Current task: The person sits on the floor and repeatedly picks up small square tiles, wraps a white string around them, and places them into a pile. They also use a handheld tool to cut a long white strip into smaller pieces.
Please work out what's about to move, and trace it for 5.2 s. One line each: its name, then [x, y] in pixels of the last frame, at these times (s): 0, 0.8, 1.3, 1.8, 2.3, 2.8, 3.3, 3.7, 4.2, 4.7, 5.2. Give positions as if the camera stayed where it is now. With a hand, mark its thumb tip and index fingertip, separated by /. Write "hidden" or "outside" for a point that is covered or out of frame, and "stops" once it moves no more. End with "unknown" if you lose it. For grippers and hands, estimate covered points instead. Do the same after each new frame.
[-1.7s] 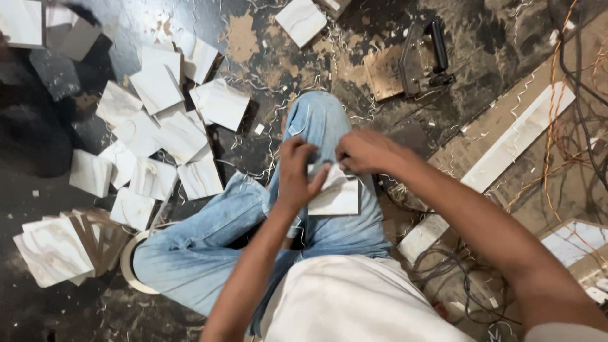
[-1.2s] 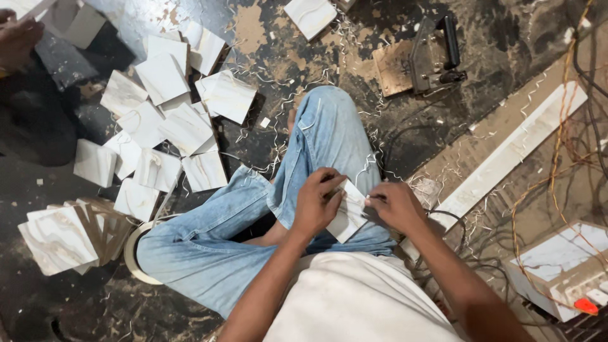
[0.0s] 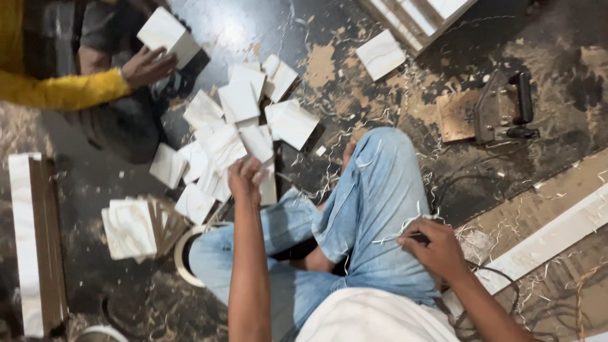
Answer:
small square marble-patterned tile: [224, 147] [188, 135] [188, 135] hidden hidden hidden hidden hidden hidden hidden hidden
small square marble-patterned tile: [380, 55] [380, 66] [376, 211] [415, 227] [413, 229] [413, 229] [413, 228] [412, 229] [410, 228] [405, 234] [400, 232]
flat dark metal blade: [423, 243] [388, 238] [441, 245] [439, 285] [429, 281] [428, 281] [437, 257] [438, 270] [474, 214] [438, 242] [441, 221]
left hand: [242, 159]/[241, 159] [367, 102]/[355, 60] [376, 258]/[341, 199] [385, 223]/[372, 191] [385, 228]/[378, 202] [387, 231]/[379, 206] [386, 229]/[380, 202] [387, 230]/[381, 205] [383, 227]/[380, 200] [381, 227]/[395, 206] [379, 217]/[374, 196]
right hand: [398, 240]/[406, 234] [371, 239]/[380, 231] [439, 239]/[443, 227] [432, 249]/[426, 238] [426, 244]/[423, 236] [425, 244]/[422, 237] [425, 240]/[422, 231] [426, 242]/[423, 235] [410, 203]/[408, 193] [419, 220]/[420, 211] [415, 211]/[413, 201]

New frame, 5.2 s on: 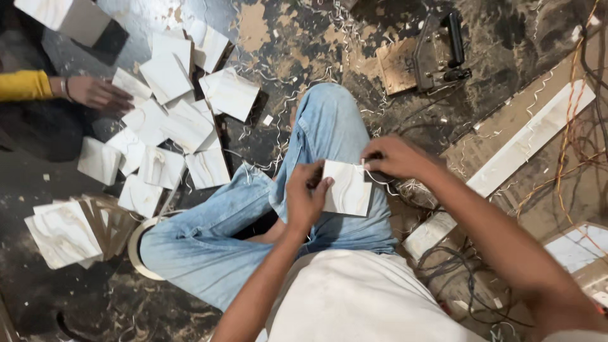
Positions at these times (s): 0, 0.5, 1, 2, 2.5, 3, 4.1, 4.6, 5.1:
small square marble-patterned tile: [346, 188] [351, 196] [348, 193] [137, 156] stops
flat dark metal blade: [391, 175] [395, 150] [400, 198] [393, 211] [451, 180] [434, 158] [442, 161] stops
metal clothes iron with black handle: [440, 52] [440, 52] [440, 52] [440, 52] [440, 52] [440, 52] [415, 58] [420, 46] [420, 46]
left hand: [331, 180]/[324, 159] [332, 177]/[335, 155] [339, 184]/[321, 150] [235, 162]/[222, 149] [255, 176]/[252, 168] [250, 185]/[247, 177] [258, 216]/[257, 210] [225, 215]/[218, 211] [183, 258]/[175, 249]
right hand: [366, 169]/[364, 160] [339, 160]/[337, 151] [381, 180]/[379, 182] [382, 179]/[381, 187] [466, 152]/[466, 151] [421, 150]/[426, 142] [419, 52]/[435, 43] [431, 104]/[440, 88] [423, 133]/[435, 121]

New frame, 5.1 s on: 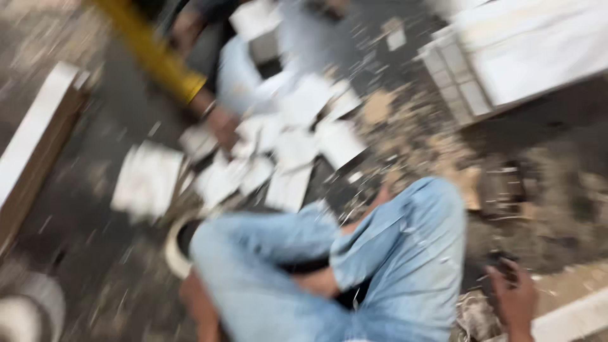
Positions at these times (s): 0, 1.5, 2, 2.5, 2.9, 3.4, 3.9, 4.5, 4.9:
small square marble-patterned tile: [288, 187] [288, 187] [288, 187] [288, 187] [288, 187] [288, 187] [260, 199] [243, 135] [239, 102]
long white edge-banding strip: [234, 205] [234, 205] [234, 205] [206, 222] [140, 222] [314, 292] [302, 283] [293, 285] [298, 289]
left hand: [204, 265]/[201, 253] [387, 229]/[395, 218] [387, 233]/[394, 224] [384, 234]/[389, 227] [336, 265]/[338, 256] [220, 317]/[212, 306] [271, 202]/[254, 175] [285, 185]/[270, 179] [321, 231]/[315, 208]
right hand: [488, 263]/[501, 258] [384, 262]/[388, 247] [379, 262]/[384, 253] [377, 262]/[382, 254] [345, 275]/[358, 233] [396, 271]/[388, 255] [399, 266]/[400, 260] stops

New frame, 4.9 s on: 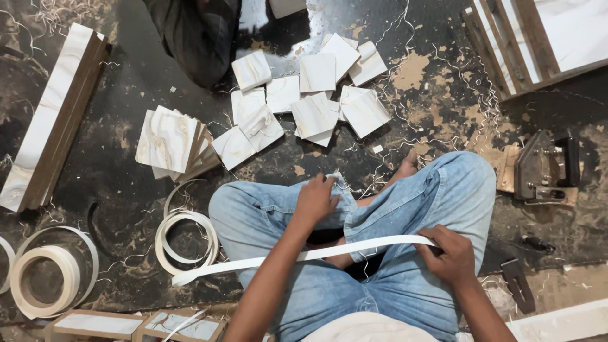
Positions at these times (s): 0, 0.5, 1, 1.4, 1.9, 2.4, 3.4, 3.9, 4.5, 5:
square marble-patterned tile with bare brown edges: [168, 139] [168, 139] [168, 139] [168, 134] [210, 148] [397, 153] [345, 177] [506, 97] [400, 175] [426, 172]
long white edge-banding strip: [313, 255] [330, 252] [310, 248] [304, 249] [298, 234] [327, 172] [166, 176] [108, 214] [327, 176] [344, 171]
left hand: [341, 199]/[336, 176] [367, 188]/[369, 174] [248, 115]/[210, 102] [210, 160]/[177, 138] [189, 143]/[179, 135] [387, 114]/[384, 95] [178, 191]/[166, 178] [95, 218]/[76, 209] [382, 187]/[380, 167] [332, 171]/[334, 157]
right hand: [415, 242]/[420, 235] [414, 239]/[418, 233] [411, 237]/[416, 231] [412, 243]/[420, 228] [423, 209]/[412, 193] [407, 133]/[408, 106] [364, 187]/[365, 175] [502, 116]/[510, 112] [423, 188]/[419, 171] [462, 182]/[452, 175]

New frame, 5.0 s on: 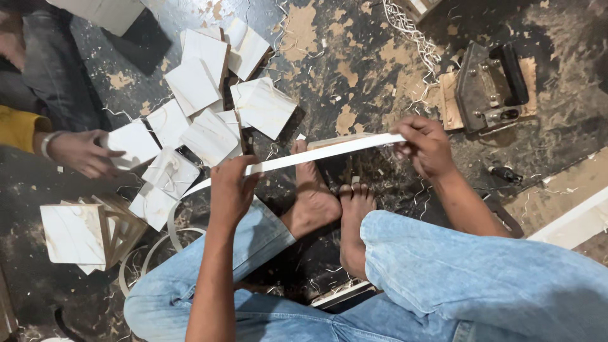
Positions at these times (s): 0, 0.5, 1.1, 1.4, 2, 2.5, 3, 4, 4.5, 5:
square marble-patterned tile with bare brown edges: [350, 143] [351, 141] [345, 146] [351, 141] [354, 138] [357, 138] [360, 141] [320, 163] [321, 157] [347, 143]
metal clothes iron with black handle: [490, 88] [490, 88] [490, 88] [490, 88] [490, 88] [481, 112] [394, 130] [326, 148] [345, 140] [462, 124]
long white edge-banding strip: [280, 162] [273, 171] [271, 167] [276, 169] [282, 169] [279, 166] [276, 171] [256, 185] [256, 181] [271, 168]
left hand: [260, 176]/[255, 160] [328, 154]/[325, 137] [319, 158]/[318, 144] [349, 151]/[348, 137] [358, 152]/[362, 140] [356, 147]/[363, 136] [358, 152]/[363, 137] [326, 159]/[322, 156] stops
right hand: [399, 131]/[388, 125] [379, 130]/[372, 121] [376, 142]/[373, 129] [374, 140]/[369, 128] [403, 132]/[402, 112] [467, 76]/[470, 62] [387, 106]/[389, 93] [332, 129]/[331, 115] [349, 119]/[349, 108] [460, 79]/[466, 69]

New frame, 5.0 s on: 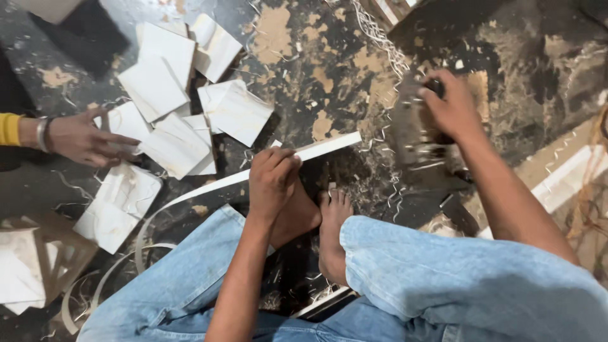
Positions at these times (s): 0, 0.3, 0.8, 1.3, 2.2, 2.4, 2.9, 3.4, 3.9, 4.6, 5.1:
square marble-patterned tile with bare brown edges: [324, 150] [321, 150] [316, 152] [318, 151] [319, 150] [319, 149] [321, 147] [317, 151] [307, 152] [312, 143] [296, 140]
metal clothes iron with black handle: [426, 131] [450, 108] [454, 104] stops
long white edge-banding strip: [242, 177] [238, 178] [234, 179] [235, 180] [237, 178] [237, 179] [235, 179] [235, 181] [227, 180] [227, 171] [221, 163]
left hand: [298, 164]/[297, 161] [293, 166]/[291, 162] [292, 166]/[286, 152] [294, 166]/[288, 154] [294, 167]/[291, 155] [293, 167]/[291, 155] [294, 164]/[290, 149] [288, 168]/[287, 154] [291, 166]/[287, 149] [302, 122]/[300, 133] [283, 130]/[277, 121]
right hand: [422, 89]/[427, 79] [455, 82]/[466, 66] [346, 149]/[343, 136] [350, 148]/[347, 135] [353, 146]/[350, 133] [351, 144]/[350, 134] [352, 140]/[360, 124] [301, 157]/[289, 129] [330, 148]/[327, 125] [319, 145]/[316, 112] [317, 136]/[311, 126]

